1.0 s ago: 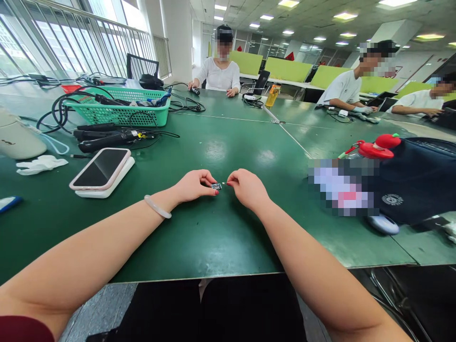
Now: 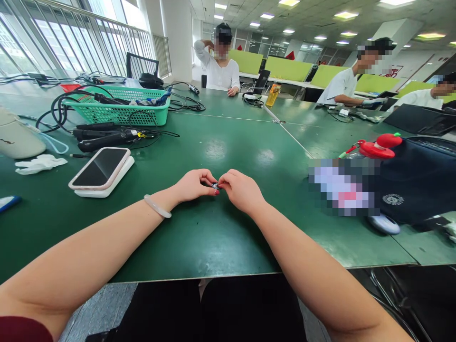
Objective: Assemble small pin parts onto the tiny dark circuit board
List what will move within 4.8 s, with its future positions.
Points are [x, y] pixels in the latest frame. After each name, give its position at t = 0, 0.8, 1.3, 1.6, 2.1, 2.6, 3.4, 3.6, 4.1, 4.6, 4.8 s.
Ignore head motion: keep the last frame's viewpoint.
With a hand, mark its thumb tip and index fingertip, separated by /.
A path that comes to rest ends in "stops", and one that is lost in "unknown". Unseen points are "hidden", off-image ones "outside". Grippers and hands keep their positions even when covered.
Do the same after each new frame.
left hand: [218, 194]/[214, 185] [219, 183]/[224, 176] [178, 168]/[187, 164] [147, 168]/[154, 164] [150, 168]/[153, 162] [154, 158]/[151, 157] [219, 187]/[218, 192] [218, 181]/[221, 185] [216, 182]/[219, 177] [220, 188]/[224, 177] [218, 186]/[222, 177]
right hand: [222, 183]/[219, 186] [214, 186]/[219, 187] [221, 183]/[221, 186] [227, 180]/[226, 183] [227, 181]/[226, 184] [226, 183]/[225, 186] [224, 190]/[220, 187] [222, 195]/[222, 194] [220, 183]/[221, 190] stops

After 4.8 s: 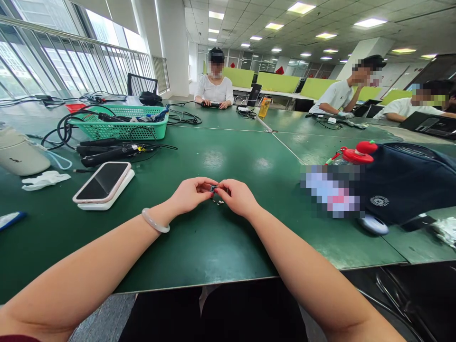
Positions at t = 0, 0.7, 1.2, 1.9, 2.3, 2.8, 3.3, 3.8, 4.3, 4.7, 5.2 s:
left hand: [215, 195]/[218, 186] [216, 197]/[217, 186] [217, 197]/[217, 185] [208, 192]/[214, 187] [212, 196]/[212, 191] [209, 194]/[211, 188] [210, 196]/[212, 190] [211, 198]/[211, 192] [215, 202]/[213, 196] [212, 199]/[210, 193] [210, 198]/[209, 192]
right hand: [216, 190]/[218, 195] [217, 189]/[220, 196] [216, 190]/[220, 195] [220, 204]/[218, 198] [221, 196]/[219, 200] [223, 200]/[222, 201] [222, 201]/[223, 203] [222, 194]/[222, 196] [215, 196]/[214, 198] [218, 195]/[215, 196] [219, 199]/[215, 197]

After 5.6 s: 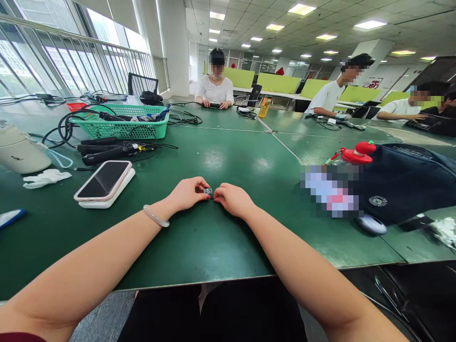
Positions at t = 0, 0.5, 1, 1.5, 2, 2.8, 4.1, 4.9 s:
left hand: [209, 197]/[208, 191] [213, 200]/[211, 193] [214, 200]/[211, 192] [209, 194]/[207, 187] [211, 193]/[208, 187] [214, 190]/[209, 186] stops
right hand: [215, 199]/[216, 201] [215, 190]/[214, 192] [215, 190]/[213, 194] [210, 199]/[215, 197] [214, 191]/[213, 191] [214, 190]/[212, 188] [219, 201]/[222, 202] [212, 198]/[215, 193]

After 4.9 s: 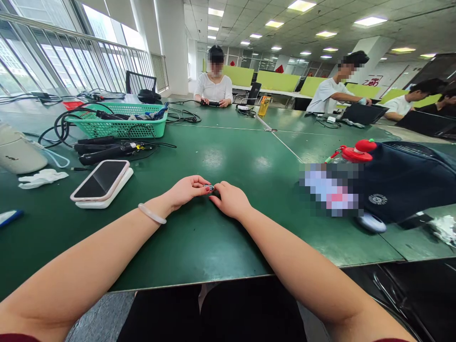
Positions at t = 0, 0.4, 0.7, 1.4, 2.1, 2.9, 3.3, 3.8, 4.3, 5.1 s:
small white-tipped pin part: hidden hidden hidden [222, 199] [219, 204] [218, 201] [219, 187] [214, 193] hidden hidden
left hand: [213, 190]/[210, 187] [213, 191]/[210, 187] [211, 188]/[208, 183] [213, 190]/[209, 185] [214, 194]/[210, 188] [215, 198]/[212, 191] [216, 198]/[213, 191] [216, 202]/[213, 194] [216, 194]/[214, 188] [172, 173]/[177, 169]
right hand: [211, 197]/[215, 193] [217, 194]/[213, 195] [220, 193]/[215, 192] [223, 197]/[224, 199] [224, 202]/[223, 202] [223, 199]/[223, 202] [225, 185]/[224, 189] [218, 192]/[216, 195] [216, 193]/[216, 191] [216, 189]/[220, 195]

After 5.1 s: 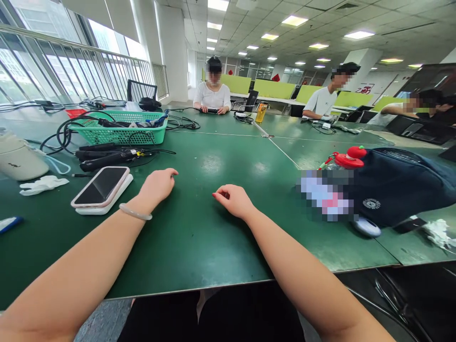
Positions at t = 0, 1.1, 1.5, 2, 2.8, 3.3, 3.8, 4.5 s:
right hand: [214, 194]/[218, 200] [218, 194]/[218, 199] [217, 196]/[217, 202] [217, 198]/[217, 202] [216, 201]/[213, 199] [217, 206]/[211, 207] [216, 196]/[214, 191] [216, 196]/[213, 182]

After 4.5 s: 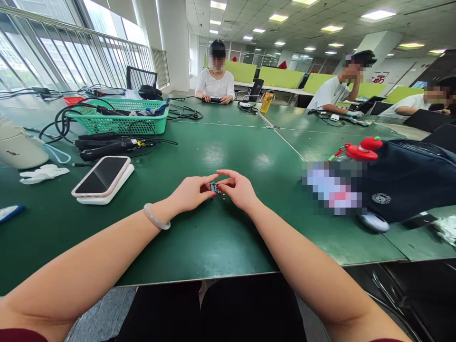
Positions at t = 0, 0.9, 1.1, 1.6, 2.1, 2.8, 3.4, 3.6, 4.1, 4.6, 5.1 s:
tiny dark circuit board: [214, 187] [213, 188] [213, 188] [212, 190] [202, 183] [207, 187] [210, 191] stops
left hand: [216, 193]/[219, 176] [215, 194]/[221, 175] [214, 195]/[221, 176] [216, 195]/[223, 177] [208, 186]/[214, 182] [209, 190]/[215, 184] [214, 196]/[218, 189] [215, 198]/[219, 191] [212, 193]/[217, 185] [210, 192]/[214, 183] [213, 196]/[213, 194]
right hand: [219, 188]/[217, 173] [218, 189]/[216, 172] [218, 189]/[216, 171] [217, 192]/[215, 170] [221, 189]/[221, 188] [221, 194]/[220, 196] [216, 191]/[214, 193] [216, 192]/[212, 194] [223, 194]/[221, 193] [218, 191]/[218, 194] [212, 188]/[212, 191]

